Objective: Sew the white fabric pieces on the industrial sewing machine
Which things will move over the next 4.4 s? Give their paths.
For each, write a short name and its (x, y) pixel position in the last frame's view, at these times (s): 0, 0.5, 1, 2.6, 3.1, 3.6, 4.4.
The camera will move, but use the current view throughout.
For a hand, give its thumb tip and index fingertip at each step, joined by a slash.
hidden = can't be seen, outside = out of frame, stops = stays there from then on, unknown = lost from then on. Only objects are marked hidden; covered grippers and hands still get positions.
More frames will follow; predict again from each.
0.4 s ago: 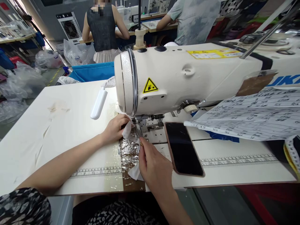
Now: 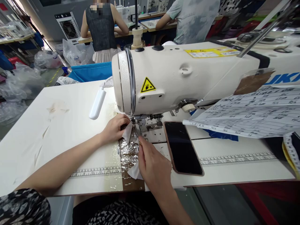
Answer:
white fabric piece: (134, 147) (134, 147) (134, 147) (144, 170) (145, 172) (143, 177) (136, 166)
wooden-handled metal awl: (138, 136) (138, 137) (138, 136) hidden hidden hidden (149, 161)
left hand: (132, 125)/(131, 127) (132, 124)/(130, 127) (132, 125)/(130, 126) (128, 137)/(135, 130) (127, 135)/(134, 129) (127, 135)/(134, 128) (125, 130)/(133, 128)

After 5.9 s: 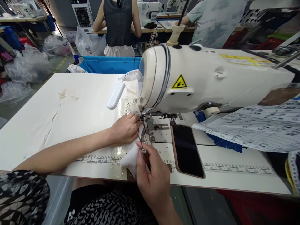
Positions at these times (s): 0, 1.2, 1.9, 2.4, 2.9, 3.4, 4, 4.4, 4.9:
white fabric piece: (133, 153) (138, 136) stops
wooden-handled metal awl: (144, 152) (150, 137) (148, 135) (149, 136) (149, 136) (149, 135) stops
left hand: (138, 129)/(140, 125) (140, 119)/(140, 122) (141, 121)/(140, 122) (142, 119)/(140, 122) (141, 119)/(140, 122) (141, 121)/(140, 121) (137, 121)/(140, 120) (139, 119)/(139, 122) (136, 121)/(142, 124)
right hand: (141, 154)/(136, 143) (153, 141)/(149, 135) (151, 140)/(148, 134) (153, 141)/(150, 135) (153, 141)/(150, 135) (153, 139)/(150, 134) (153, 139)/(149, 134) (154, 139)/(149, 134) (151, 140)/(150, 134)

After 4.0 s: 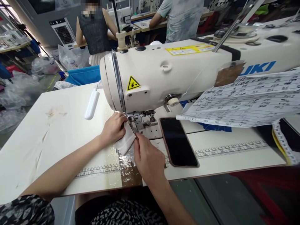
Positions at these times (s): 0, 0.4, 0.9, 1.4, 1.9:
white fabric piece: (126, 139) (125, 137) (126, 140) (132, 163) (132, 162)
wooden-handled metal awl: (135, 134) (134, 133) (135, 134) (145, 172) (143, 166)
left hand: (124, 124)/(127, 122) (125, 122)/(125, 124) (122, 124)/(129, 126) (126, 131)/(131, 128) (125, 137)/(132, 128)
right hand: (139, 139)/(136, 134) (139, 139)/(136, 134) (139, 140)/(138, 135) (149, 180)/(142, 170) (149, 173)/(143, 163)

